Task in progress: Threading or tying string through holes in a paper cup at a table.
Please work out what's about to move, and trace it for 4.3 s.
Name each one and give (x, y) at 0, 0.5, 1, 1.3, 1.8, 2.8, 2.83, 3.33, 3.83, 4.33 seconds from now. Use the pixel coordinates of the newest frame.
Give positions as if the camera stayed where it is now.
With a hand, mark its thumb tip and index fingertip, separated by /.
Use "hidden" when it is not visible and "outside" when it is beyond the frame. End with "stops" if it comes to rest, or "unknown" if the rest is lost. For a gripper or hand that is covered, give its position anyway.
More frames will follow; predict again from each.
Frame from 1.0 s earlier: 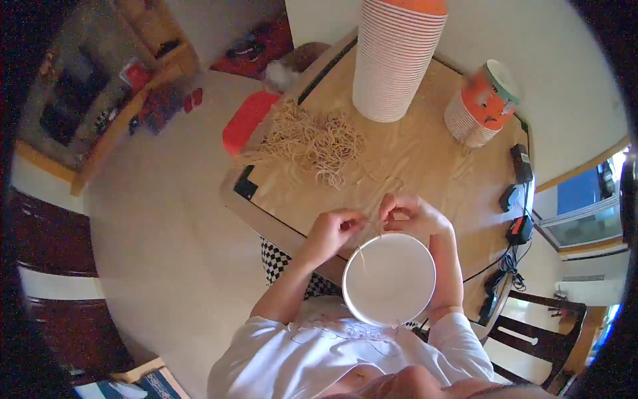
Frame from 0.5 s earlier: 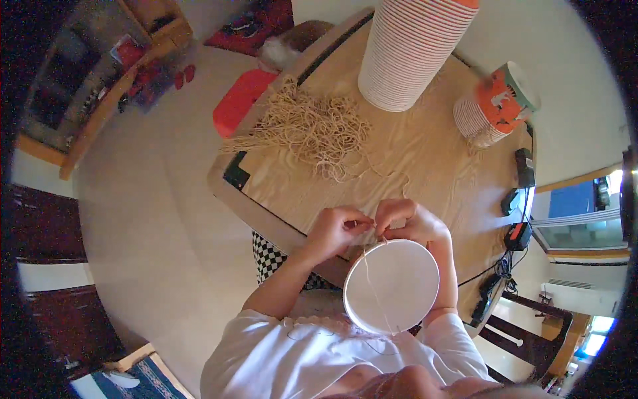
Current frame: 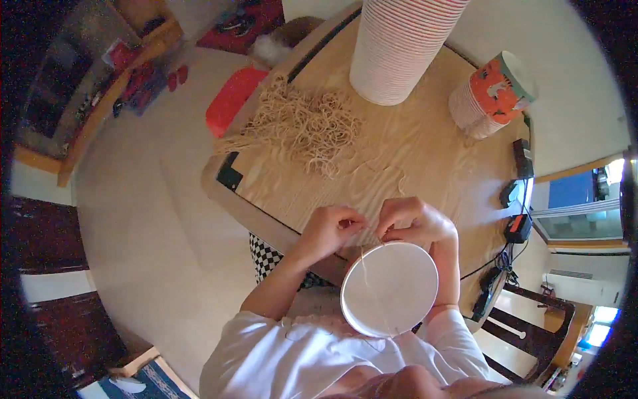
orange patterned paper cup: (389, 288) (387, 293) (383, 325) (376, 320) (373, 283) (377, 252) (379, 252) (548, 81) (522, 75) (502, 86)
piece of twine string: (364, 259) (361, 266) (388, 267) (405, 274) (402, 237) (387, 262) (389, 261) hidden hidden hidden
left hand: (362, 226)/(361, 221) (361, 224)/(361, 219) (383, 265)/(394, 210) (369, 265)/(368, 221) (326, 265)/(338, 244) (328, 259)/(350, 254) (331, 259)/(352, 254) (351, 221)/(351, 199) (349, 223)/(351, 211) (348, 223)/(350, 213)
right hand: (384, 241)/(379, 237) (384, 247)/(382, 246) (389, 297)/(381, 283) (410, 260)/(404, 256) (422, 243)/(416, 244) (427, 230)/(420, 200) (430, 224)/(422, 190) (580, 105)/(587, 85) (546, 87)/(547, 72) (530, 101)/(531, 84)

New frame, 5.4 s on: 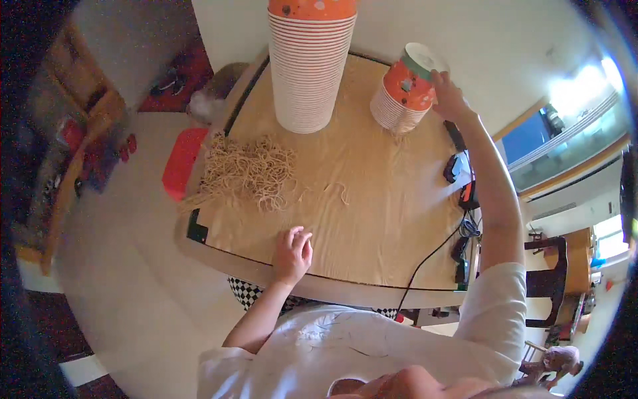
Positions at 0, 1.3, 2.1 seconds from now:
orange patterned paper cup: (413, 78) (426, 85) (426, 85)
right hand: (438, 104)/(435, 73) (385, 74)/(389, 53) outside

